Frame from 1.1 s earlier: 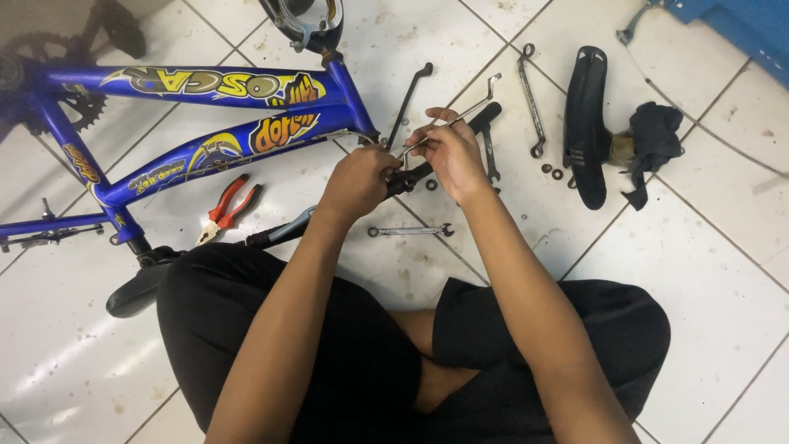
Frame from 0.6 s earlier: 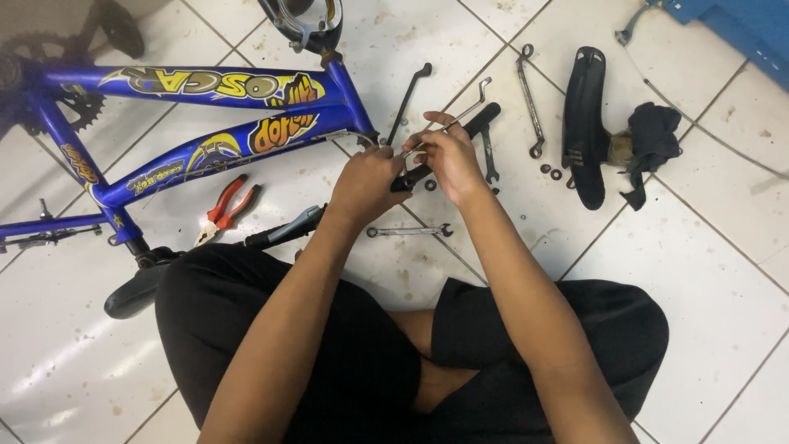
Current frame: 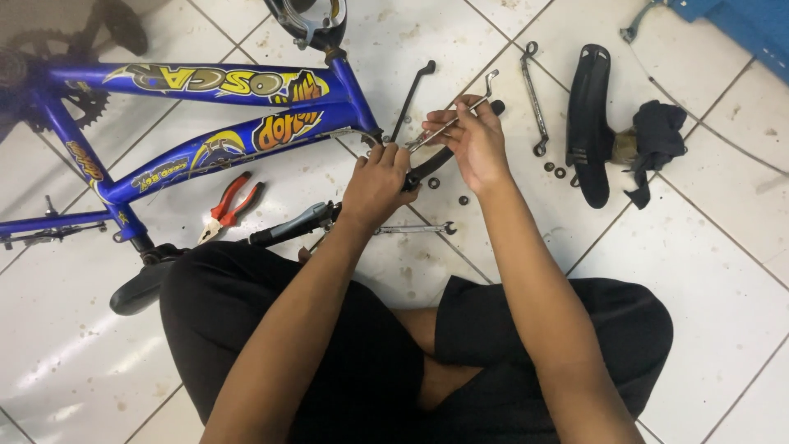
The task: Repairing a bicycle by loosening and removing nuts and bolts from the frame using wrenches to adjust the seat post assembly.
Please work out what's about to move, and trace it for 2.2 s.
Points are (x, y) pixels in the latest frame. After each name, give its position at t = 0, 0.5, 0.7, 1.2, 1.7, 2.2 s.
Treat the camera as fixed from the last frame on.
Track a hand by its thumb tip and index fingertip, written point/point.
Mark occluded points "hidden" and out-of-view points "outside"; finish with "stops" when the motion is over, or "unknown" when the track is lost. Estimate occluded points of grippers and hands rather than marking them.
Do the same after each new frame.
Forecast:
left hand: (412, 189)/(401, 166) (436, 180)/(406, 122) (420, 173)/(416, 129) (422, 167)/(413, 146) (459, 145)/(452, 143) (450, 127)/(456, 146)
right hand: (464, 105)/(462, 101) (503, 89)/(482, 78) (503, 85)/(485, 92) (480, 90)/(483, 97) (482, 97)/(481, 99) (429, 152)/(471, 139)

